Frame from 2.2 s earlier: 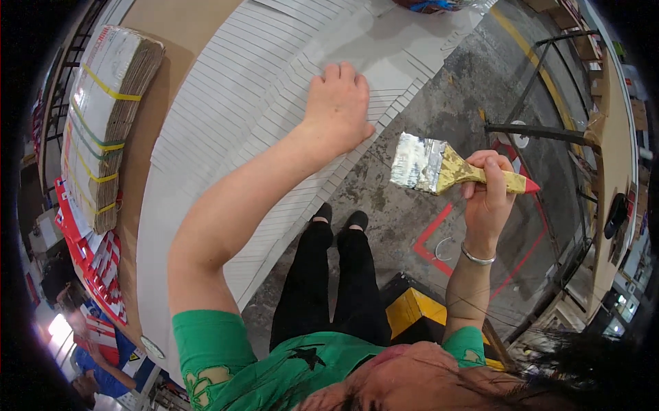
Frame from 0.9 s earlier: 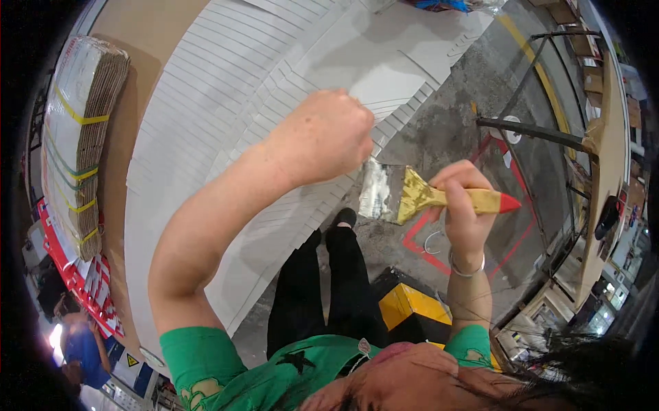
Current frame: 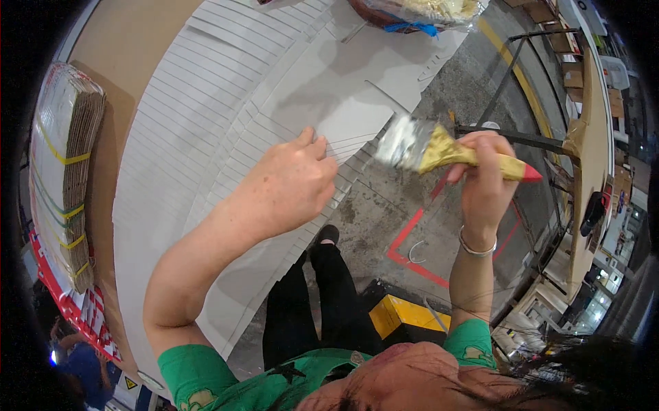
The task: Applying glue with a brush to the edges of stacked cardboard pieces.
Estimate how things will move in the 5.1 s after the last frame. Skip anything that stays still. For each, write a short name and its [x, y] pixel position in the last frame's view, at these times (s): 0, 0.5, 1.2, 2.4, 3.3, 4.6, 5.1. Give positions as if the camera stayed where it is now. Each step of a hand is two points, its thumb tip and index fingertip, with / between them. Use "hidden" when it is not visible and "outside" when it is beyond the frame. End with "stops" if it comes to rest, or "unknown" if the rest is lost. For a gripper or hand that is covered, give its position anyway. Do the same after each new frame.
yellow glue brush with red tip: [449, 151] [452, 139] [445, 162] [422, 224] [391, 227] [329, 297] [331, 290]
left hand: [321, 183]/[312, 181] [317, 183]/[309, 180] [315, 180]/[307, 179] [313, 200]/[304, 189] [296, 213]/[284, 214] [264, 250]/[253, 251] [268, 248]/[256, 252]
right hand: [470, 145]/[459, 155] [485, 124]/[472, 133] [484, 138]/[470, 146] [462, 210]/[445, 218] [420, 224]/[408, 231] [353, 286]/[350, 291] [356, 286]/[351, 287]

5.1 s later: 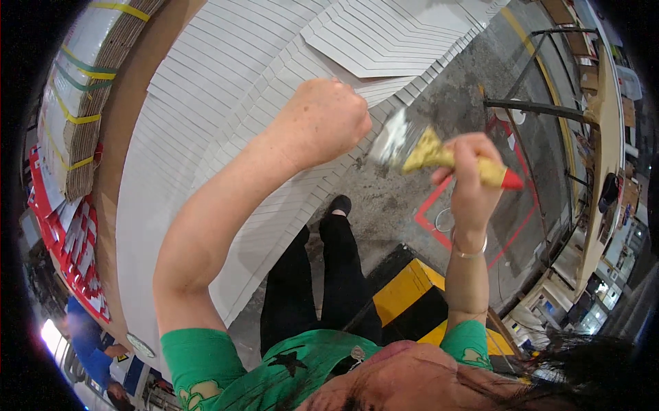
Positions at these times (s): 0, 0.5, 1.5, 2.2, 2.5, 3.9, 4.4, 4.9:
yellow glue brush with red tip: [437, 154] [448, 171] [422, 194] [361, 232] [392, 249] [315, 281] [312, 284] [295, 312]
left hand: [360, 113]/[341, 119] [325, 142]/[311, 136] [305, 169]/[290, 168] [307, 171]/[293, 172] [290, 195]/[283, 176] [260, 240]/[249, 238] [262, 240]/[249, 238] [243, 265]/[234, 263]
right hand: [468, 144]/[459, 148] [478, 167]/[467, 172] [457, 195]/[441, 200] [385, 228]/[380, 235] [420, 255]/[412, 252] [333, 278]/[333, 279] [328, 289]/[324, 293] [303, 308]/[304, 308]

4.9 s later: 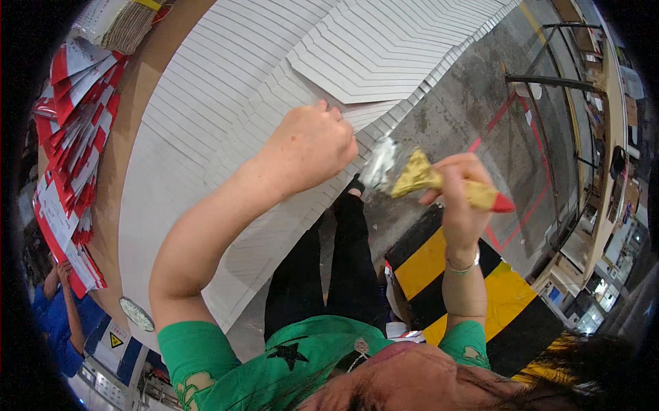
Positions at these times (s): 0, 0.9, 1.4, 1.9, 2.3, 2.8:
yellow glue brush with red tip: [428, 177] [401, 188] [393, 214] [365, 239] [340, 277] [350, 257]
left hand: [343, 138]/[329, 137] [311, 174]/[299, 166] [315, 171]/[300, 170] [287, 213]/[274, 202] [288, 212]/[273, 206] [268, 234]/[257, 228]
right hand: [445, 162]/[441, 167] [429, 187]/[420, 189] [408, 222]/[404, 227] [385, 240]/[380, 242] [357, 267]/[355, 268] [368, 264]/[363, 264]

